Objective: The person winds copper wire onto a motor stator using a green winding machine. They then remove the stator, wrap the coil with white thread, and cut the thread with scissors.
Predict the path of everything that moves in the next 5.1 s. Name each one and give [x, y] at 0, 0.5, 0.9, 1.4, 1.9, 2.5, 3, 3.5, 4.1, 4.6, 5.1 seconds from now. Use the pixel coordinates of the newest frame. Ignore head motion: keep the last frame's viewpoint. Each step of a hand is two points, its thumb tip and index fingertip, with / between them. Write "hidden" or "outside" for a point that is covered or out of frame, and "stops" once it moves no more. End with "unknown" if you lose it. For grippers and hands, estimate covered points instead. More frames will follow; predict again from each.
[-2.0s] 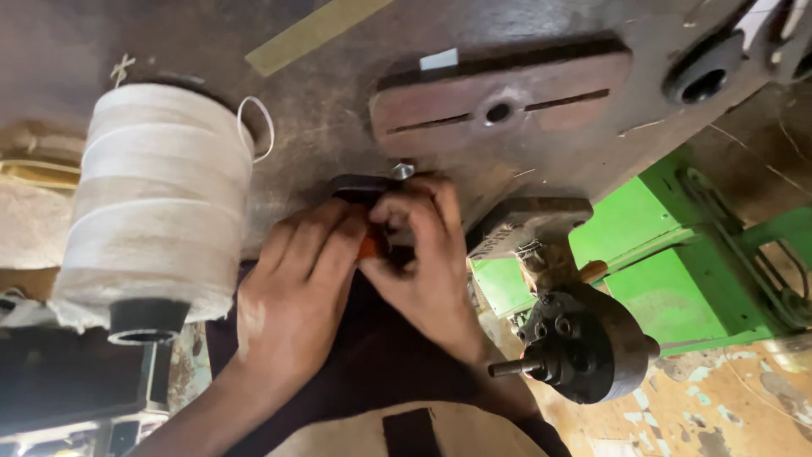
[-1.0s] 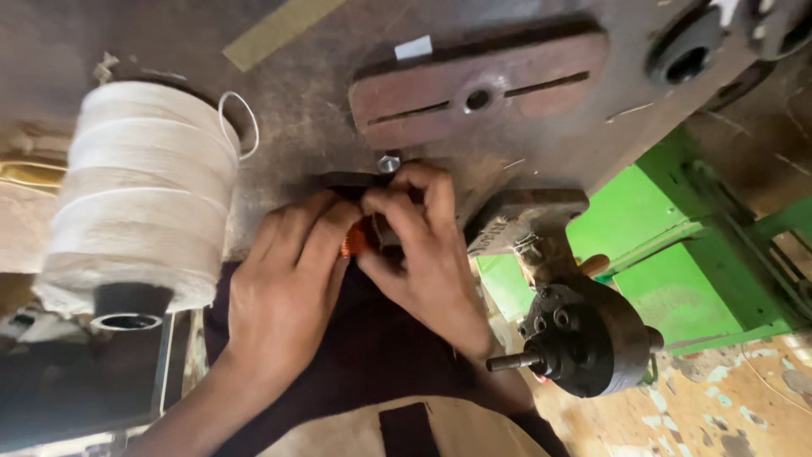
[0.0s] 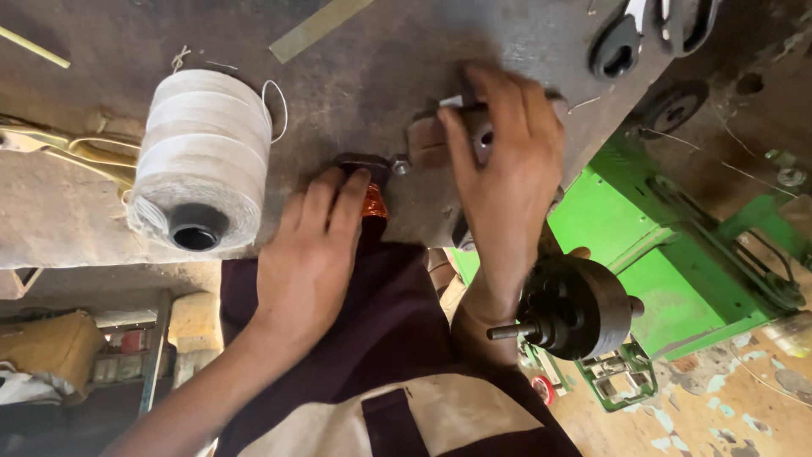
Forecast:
copper wire coil: [373, 203] [371, 204] [370, 206] [368, 209] [369, 216] [378, 214] [377, 221] stops
brown slotted plate: [482, 137] [482, 165] [543, 119] [546, 100] stops
small white paper piece: [450, 102] [450, 102] [450, 102] [457, 115] [456, 135] [455, 158] [389, 191] hidden hidden [394, 192] [403, 193]
left hand: [348, 217]/[359, 173] [352, 221]/[361, 181] [354, 223]/[363, 184] [349, 231]/[355, 181] [352, 232]/[359, 194] [358, 224]/[368, 189] [360, 233]/[368, 197] [357, 243]/[362, 197] [356, 238]/[358, 197] [357, 234]/[362, 195] [356, 237]/[367, 198]
right hand: [448, 115]/[476, 80] [430, 193]/[474, 125] [490, 129]/[568, 83] [448, 144]/[451, 115] [445, 138]/[447, 119] [453, 170]/[461, 160] [399, 208]/[398, 191] [392, 208]/[385, 195] [391, 215]/[388, 203] [399, 213]/[394, 197] [405, 215]/[407, 199]

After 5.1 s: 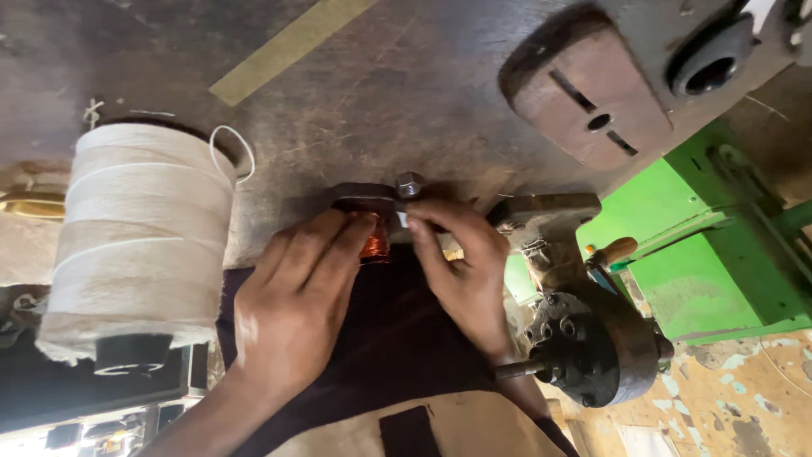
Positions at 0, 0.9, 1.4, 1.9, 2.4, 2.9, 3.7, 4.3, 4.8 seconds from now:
copper wire coil: [374, 240] [370, 244] [368, 239] [369, 237] [371, 233] [369, 240] [370, 236] [377, 241] [381, 261]
small white paper piece: [403, 220] [394, 224] [388, 227] [388, 233] hidden hidden [391, 230] [400, 229] [399, 250]
left hand: [354, 253]/[365, 216] [350, 253]/[356, 211] [352, 258]/[352, 216] [360, 255]/[347, 215] [361, 254]/[350, 222] [359, 252]/[354, 213] [360, 246]/[356, 214] [358, 257]/[363, 213] [359, 254]/[366, 207]
right hand: [411, 222]/[413, 206] [392, 229]/[387, 217] [401, 221]/[398, 208] [403, 226]/[405, 216] [422, 233]/[422, 223] [401, 236]/[404, 229] [415, 227]/[418, 218] [417, 228]/[420, 215] [420, 244]/[425, 233]

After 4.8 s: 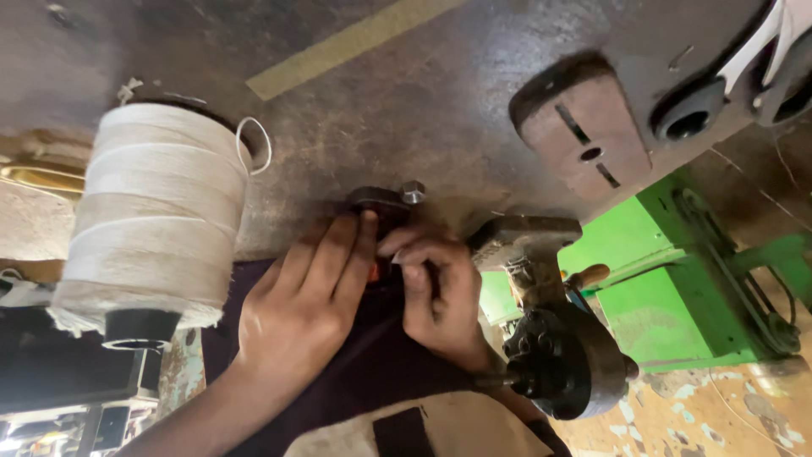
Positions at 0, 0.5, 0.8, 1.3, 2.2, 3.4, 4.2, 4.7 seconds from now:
copper wire coil: [374, 268] [372, 264] [378, 271] [377, 273] [374, 277] [358, 260] [358, 235] [364, 246]
small white paper piece: [397, 258] [399, 230] [393, 228] [397, 237] [465, 177] stops
left hand: [353, 259]/[366, 215] [350, 265]/[362, 236] [360, 270]/[371, 241] [359, 278]/[382, 244] [358, 280]/[371, 253] [356, 277]/[353, 234] [355, 214]/[350, 191] [345, 244]/[358, 235]
right hand: [413, 255]/[419, 245] [407, 236]/[412, 219] [401, 232]/[403, 224] [400, 238]/[402, 228] [415, 245]/[425, 217] [387, 259]/[379, 234] [389, 217]/[383, 200] [411, 207]/[407, 193]

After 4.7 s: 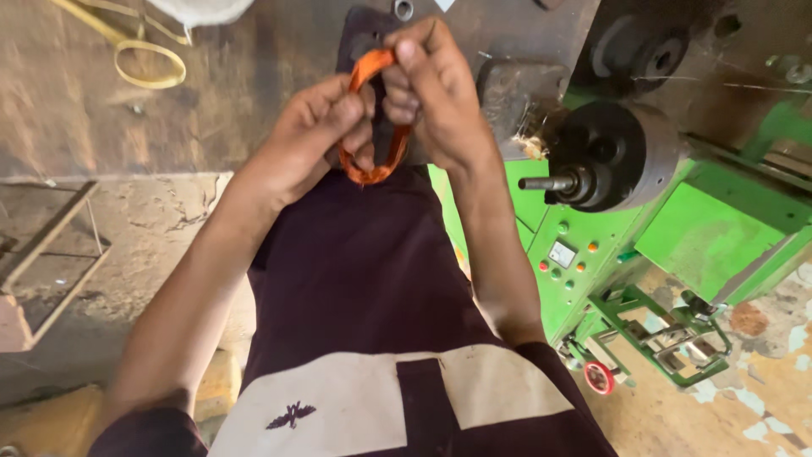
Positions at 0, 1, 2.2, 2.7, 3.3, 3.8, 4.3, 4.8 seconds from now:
copper wire coil: [376, 117] [392, 111] [364, 71] [362, 81] [362, 88] [394, 117] [425, 127] [425, 116]
left hand: [357, 101]/[368, 112] [358, 48]/[376, 83] [319, 10]/[337, 48] [315, 12]/[334, 50] [307, 26]/[331, 68] [344, 39]/[352, 90] [398, 56]/[396, 99] [406, 67]/[401, 102]
right hand: [407, 43]/[401, 47] [393, 20]/[381, 35] [435, 186]/[446, 167] [371, 163]/[375, 143] [371, 173]/[366, 157] [416, 161]/[401, 129] [393, 168]/[379, 145] [411, 128]/[404, 112]

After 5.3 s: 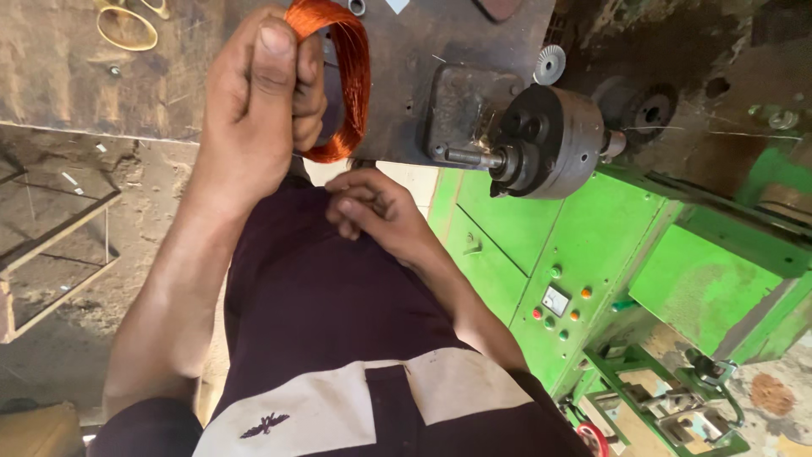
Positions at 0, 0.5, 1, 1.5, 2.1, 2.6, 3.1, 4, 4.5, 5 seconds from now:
copper wire coil: [329, 79] [324, 69] [340, 49] [360, 53] [363, 51] [360, 60] [386, 67] [390, 78] [402, 82] [384, 101]
left hand: [271, 39]/[300, 85] [268, 7]/[293, 58] outside/[299, 24] outside/[320, 22] outside/[331, 18] outside/[331, 27] [358, 162]/[334, 137] [351, 140]/[366, 122] [363, 145]/[374, 135] [371, 141]/[380, 130]
right hand: [346, 202]/[338, 185] [407, 88]/[411, 67] [392, 143]/[391, 122] [379, 115]/[358, 87] [372, 124]/[369, 98] [377, 123]/[372, 114] [396, 132]/[391, 128] [404, 138]/[396, 137] [377, 205]/[382, 184] outside

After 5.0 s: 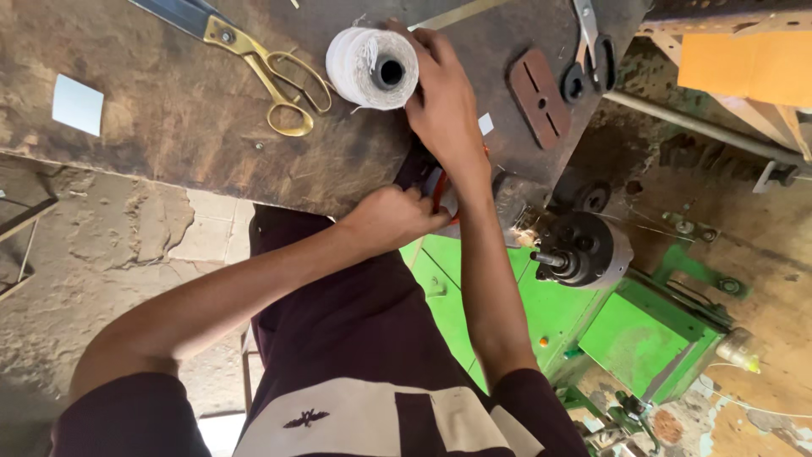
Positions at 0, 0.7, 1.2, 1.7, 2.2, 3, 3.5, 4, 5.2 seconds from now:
copper wire coil: [441, 190] [449, 180] [457, 180] [456, 177] [451, 177] [445, 168] [458, 159] stops
white thread strand: hidden [411, 141] [438, 137] [459, 105] [462, 104] [402, 159] [414, 150] [413, 145] [409, 165]
left hand: [425, 220]/[433, 212] [422, 218]/[434, 211] [420, 217]/[433, 211] [415, 217]/[426, 211] [412, 217]/[425, 211] [401, 212]/[416, 205] [414, 220]/[435, 188] [426, 223]/[417, 210] [421, 208]/[426, 195]
right hand: [409, 81]/[399, 34] [456, 181]/[458, 173] [493, 149]/[498, 136] [522, 102]/[532, 83] [487, 133]/[493, 129] [436, 219]/[441, 191] [437, 212]/[452, 185] [434, 212]/[451, 193] [440, 224]/[444, 191]

